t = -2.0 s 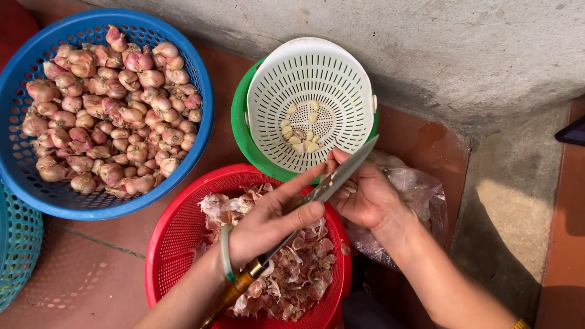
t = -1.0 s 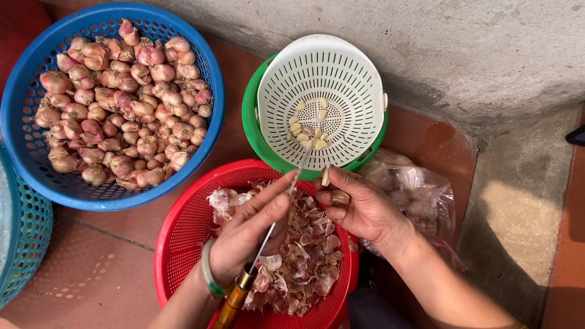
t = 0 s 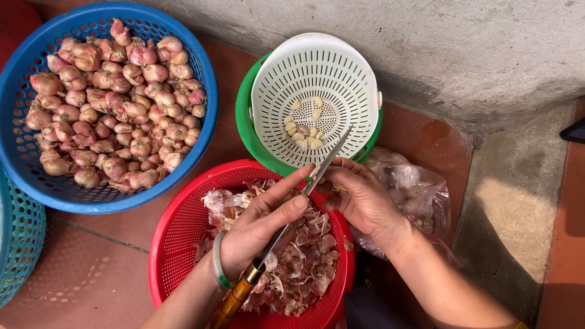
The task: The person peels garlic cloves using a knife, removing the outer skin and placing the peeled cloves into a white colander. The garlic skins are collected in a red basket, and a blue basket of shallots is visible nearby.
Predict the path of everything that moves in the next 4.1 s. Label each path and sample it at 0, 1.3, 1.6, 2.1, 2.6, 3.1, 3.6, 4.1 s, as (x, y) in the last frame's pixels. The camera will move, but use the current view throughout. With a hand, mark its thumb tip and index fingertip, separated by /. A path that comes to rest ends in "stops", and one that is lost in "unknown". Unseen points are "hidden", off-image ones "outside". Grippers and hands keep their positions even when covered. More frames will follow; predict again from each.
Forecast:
knife with wooden handle: (286, 222) (300, 216) (301, 212) (287, 224) (281, 234) (272, 245) (273, 235) (254, 235)
pale garlic clove: (316, 175) hidden hidden (318, 174) (309, 182) (306, 185) (305, 188) (306, 195)
brownish garlic clove: hidden hidden hidden (335, 197) (337, 203) (328, 204) (326, 205) (330, 214)
left hand: (304, 202)/(314, 164) (330, 206)/(325, 165) (338, 219)/(331, 169) (308, 197)/(315, 164) (287, 227)/(298, 182) (281, 226)/(297, 189) (276, 226)/(298, 189) (261, 221)/(273, 182)
right hand: (324, 171)/(317, 167) (337, 151)/(332, 164) (332, 153)/(323, 168) (326, 161)/(317, 173) (320, 183)/(311, 174) (314, 183)/(306, 177) (314, 185)/(304, 178) (310, 201)/(304, 188)

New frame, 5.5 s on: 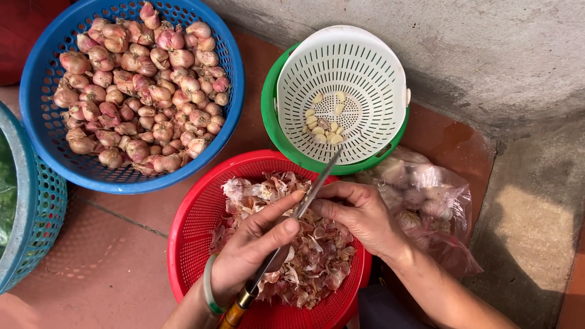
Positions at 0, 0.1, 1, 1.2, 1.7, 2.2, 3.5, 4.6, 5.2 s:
knife with wooden handle: (284, 238) (278, 236) (278, 246) (267, 255) (250, 261) (238, 258) (238, 248) (259, 249) (263, 257)
brownish garlic clove: hidden hidden hidden hidden hidden hidden (310, 215) (299, 222) (300, 212)
left hand: (295, 227)/(306, 193) (288, 220)/(302, 187) (284, 249)/(294, 213) (273, 260)/(280, 225) (252, 269)/(259, 237) (241, 261)/(248, 231) (241, 251)/(243, 212) (270, 255)/(280, 208) (277, 271)/(286, 214)
right hand: (316, 207)/(309, 197) (323, 202)/(317, 187) (348, 108)/(349, 104) (327, 129)/(328, 124) (311, 146)/(325, 149) (298, 235)/(311, 222) (313, 220)/(298, 203) (306, 219)/(295, 209) (307, 209)/(301, 200)

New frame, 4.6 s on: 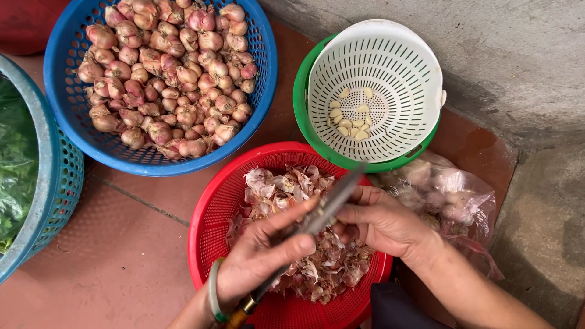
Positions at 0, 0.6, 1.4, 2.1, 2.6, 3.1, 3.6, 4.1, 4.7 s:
knife with wooden handle: (295, 242) (302, 250) (282, 236) (294, 240) (290, 236) (284, 238) (296, 234) (304, 237) (304, 238)
brownish garlic clove: (331, 218) (330, 208) (333, 216) (322, 208) (329, 199) (368, 156) (349, 176) (335, 195) (332, 203)
left hand: (308, 249)/(317, 202) (318, 265)/(323, 208) (292, 231)/(300, 191) (302, 239)/(313, 199) (297, 235)/(307, 195) (295, 235)/(297, 203) (306, 234)/(312, 191) (315, 236)/(324, 189) (308, 239)/(324, 196)
right hand: (338, 215)/(327, 204) (338, 205)/(331, 196) (335, 222)/(322, 199) (322, 210)/(317, 202) (334, 207)/(328, 194) (375, 155)/(370, 153) (354, 172)/(335, 165) (344, 195)/(337, 186) (340, 204)/(335, 192)

